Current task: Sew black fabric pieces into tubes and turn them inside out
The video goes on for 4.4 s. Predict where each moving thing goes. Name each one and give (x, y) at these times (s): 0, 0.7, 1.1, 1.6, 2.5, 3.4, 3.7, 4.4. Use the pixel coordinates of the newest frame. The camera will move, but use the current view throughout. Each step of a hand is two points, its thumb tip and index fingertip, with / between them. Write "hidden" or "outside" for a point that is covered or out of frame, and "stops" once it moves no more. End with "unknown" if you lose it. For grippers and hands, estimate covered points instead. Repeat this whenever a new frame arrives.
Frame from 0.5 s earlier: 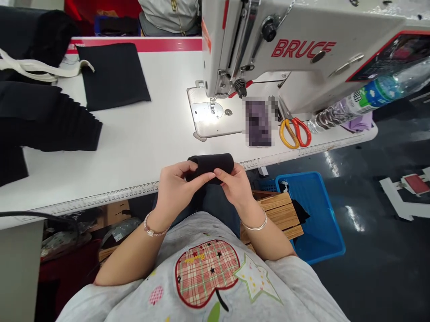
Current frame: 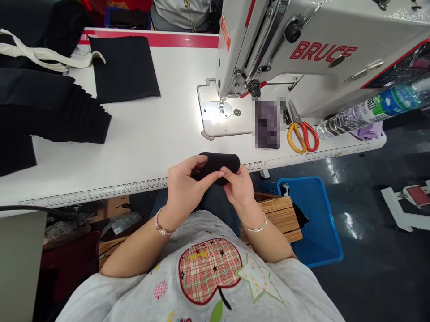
folded black fabric piece: (219, 165) (222, 166) (224, 166) (221, 166) (215, 163) (206, 157) (195, 151) (191, 149)
left hand: (222, 171)/(211, 165) (219, 169)/(208, 166) (222, 171)/(212, 162) (217, 168)/(209, 171) (220, 175)/(219, 161) (205, 158)/(208, 151) (202, 158)/(204, 157) (200, 158)/(204, 148)
right hand: (220, 168)/(224, 163) (221, 171)/(224, 168) (220, 171)/(225, 167) (233, 162)/(226, 170) (229, 149)/(230, 165) (210, 163)/(210, 147) (196, 175)/(204, 146) (210, 157)/(200, 140)

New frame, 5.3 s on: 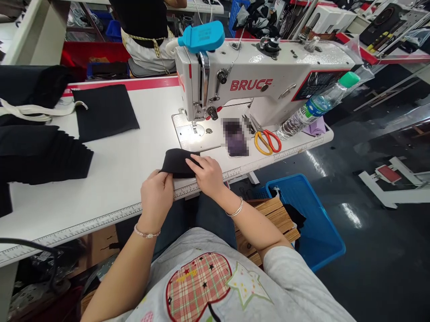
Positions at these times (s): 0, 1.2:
left hand: (169, 173)/(173, 182) (168, 174)/(181, 166)

